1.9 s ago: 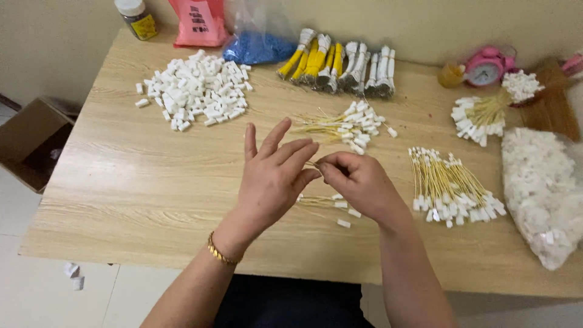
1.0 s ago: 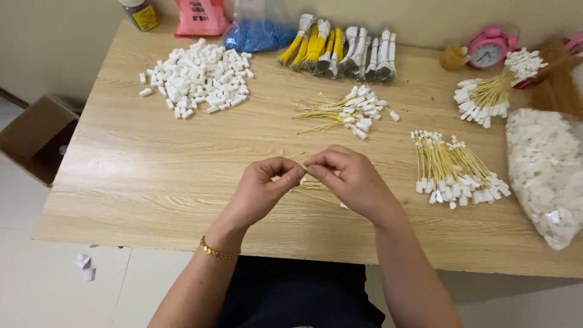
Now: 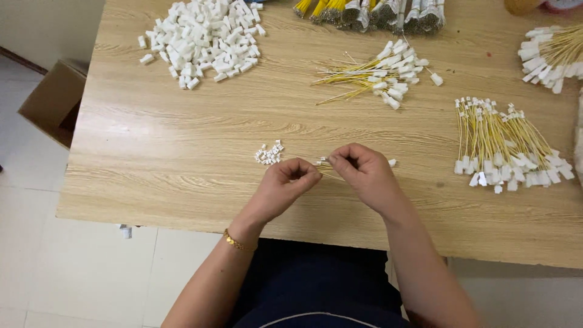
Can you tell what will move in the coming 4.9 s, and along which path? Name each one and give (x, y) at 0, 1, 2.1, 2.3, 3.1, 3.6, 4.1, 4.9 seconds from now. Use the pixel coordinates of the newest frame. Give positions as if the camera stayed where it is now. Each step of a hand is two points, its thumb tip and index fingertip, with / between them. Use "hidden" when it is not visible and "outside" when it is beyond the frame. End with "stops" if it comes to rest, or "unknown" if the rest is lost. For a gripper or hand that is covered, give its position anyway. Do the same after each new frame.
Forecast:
yellow and white wire with white plug: (335, 170) (350, 165) (348, 166) (346, 162) (348, 164) stops
tiny white connector: hidden (301, 134) (327, 160) (323, 152) stops
left hand: (317, 177)/(317, 175) (305, 143)/(303, 134) (324, 159)/(326, 153) (318, 150)/(322, 143) (317, 157)/(322, 148) (318, 156)/(323, 148) stops
right hand: (332, 158)/(329, 159) (330, 162)/(334, 160) (336, 161)/(341, 168) (335, 165)/(329, 163) (339, 163)/(345, 172) (341, 159)/(343, 169) (341, 159)/(346, 166) (347, 154)/(351, 165)

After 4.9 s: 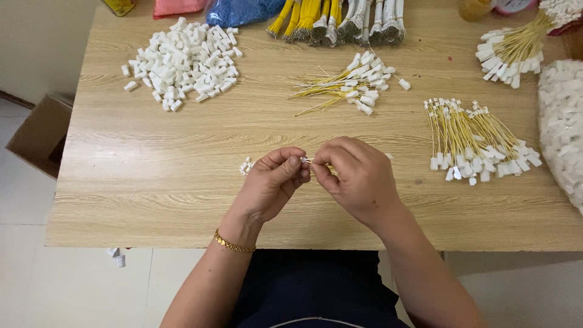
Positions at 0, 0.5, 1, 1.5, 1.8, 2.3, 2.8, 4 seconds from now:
yellow and white wire with white plug: hidden hidden hidden hidden hidden (341, 82) (324, 130) (320, 157)
left hand: (298, 158)/(304, 153) (302, 161)/(305, 155) (306, 163)/(308, 161) (297, 160)/(300, 157) (302, 157)/(303, 154) (299, 143)/(298, 132) (309, 142)/(310, 136) (267, 168)/(263, 160)
right hand: (319, 156)/(322, 167) (316, 157)/(317, 168) (321, 157)/(322, 154) (396, 83)/(407, 77) (367, 84)/(365, 76) (367, 82)/(367, 73) (353, 129)/(350, 122) (306, 158)/(306, 156)

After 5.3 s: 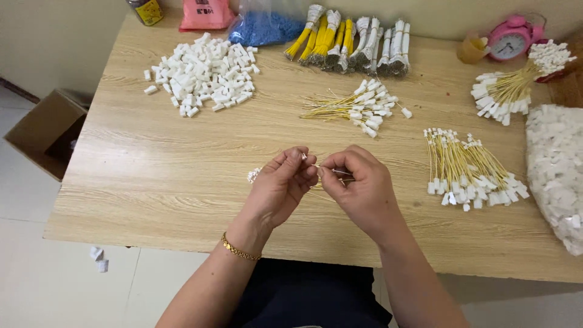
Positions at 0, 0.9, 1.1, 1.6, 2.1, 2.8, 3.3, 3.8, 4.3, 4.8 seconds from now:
tiny white connector: (303, 156) (309, 160) (309, 160) (309, 163) (313, 161) (305, 162) (312, 166) (315, 165) (318, 164) hidden
left hand: (296, 152)/(305, 150) (300, 157)/(306, 148) (302, 159)/(305, 148) (303, 161)/(303, 150) (305, 162)/(311, 151) (298, 161)/(305, 155) (304, 165)/(310, 157) (308, 164)/(313, 157) (311, 165)/(314, 158) (310, 175)/(313, 173)
right hand: (323, 172)/(326, 168) (322, 163)/(323, 170) (321, 164)/(324, 170) (321, 165)/(325, 173) (322, 164)/(322, 169) (316, 176)/(315, 172) (320, 170)/(326, 177) (326, 166)/(331, 174) (324, 161)/(330, 168) (366, 122)/(368, 123)

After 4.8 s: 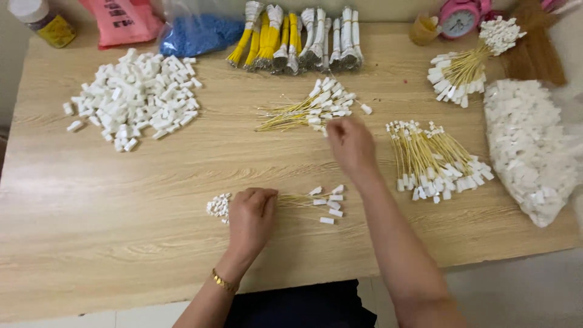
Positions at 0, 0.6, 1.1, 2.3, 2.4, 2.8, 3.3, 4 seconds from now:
yellow and white wire with white plug: hidden (307, 114) (306, 130) (278, 198) (283, 189) (295, 186) (291, 205) (300, 218)
left hand: (275, 197)/(277, 193) (273, 197)/(278, 192) (285, 186)/(271, 157) (247, 216)/(248, 212) (234, 210)/(229, 193) (234, 199)/(225, 191) (233, 176)/(234, 165) (257, 200)/(269, 191)
right hand: (325, 129)/(328, 129) (329, 112)/(331, 104) (329, 144)/(329, 130) (265, 194)/(264, 197) (270, 185)/(270, 189) (282, 186)/(283, 188) (274, 203)/(278, 205) (285, 216)/(285, 226)

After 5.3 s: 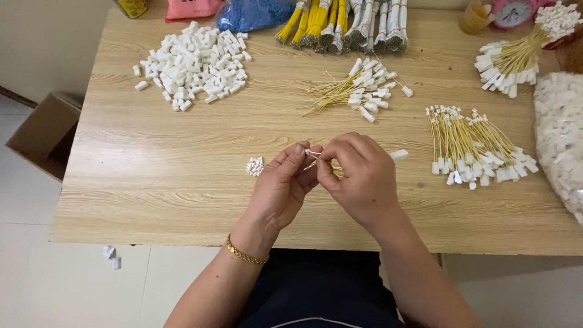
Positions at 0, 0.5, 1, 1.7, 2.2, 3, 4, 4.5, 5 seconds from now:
yellow and white wire with white plug: hidden hidden hidden (332, 100) (334, 143) (317, 176) (341, 164) (336, 172) (336, 175)
left hand: (299, 148)/(308, 143) (302, 146)/(311, 142) (309, 145)/(309, 144) (300, 152)/(299, 140) (337, 151)/(334, 142) (308, 182)/(312, 181) (270, 170)/(266, 167) (299, 153)/(306, 152) (302, 157)/(308, 158)
right hand: (323, 151)/(325, 162) (329, 147)/(331, 156) (317, 153)/(322, 149) (349, 105)/(352, 100) (344, 147)/(340, 135) (318, 175)/(318, 175) (334, 161)/(334, 163) (322, 170)/(324, 173) (325, 170)/(324, 178)

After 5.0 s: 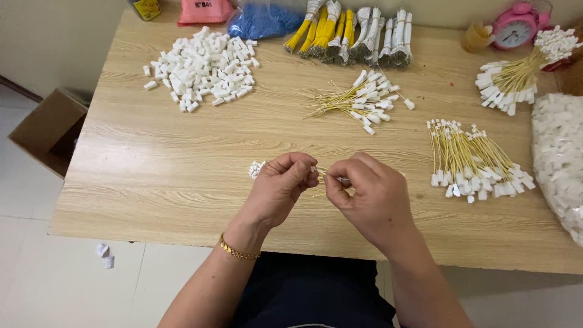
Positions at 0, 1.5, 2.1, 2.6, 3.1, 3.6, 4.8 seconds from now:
yellow and white wire with white plug: (341, 179) (331, 171) (336, 170) (334, 166) (341, 163) (341, 163) hidden
yellow and white wire with white plug: hidden hidden hidden hidden (347, 114) (356, 109) (310, 158)
left hand: (308, 160)/(314, 161) (303, 156)/(311, 158) (307, 160)/(313, 160) (314, 159)/(318, 157) (313, 161)/(313, 161) (312, 144)/(307, 125) (296, 162)/(295, 164)
right hand: (331, 173)/(330, 180) (320, 172)/(319, 170) (331, 167)/(332, 174) (325, 160)/(328, 165) (365, 134)/(374, 129) (373, 123)/(378, 115) (311, 151)/(309, 157)

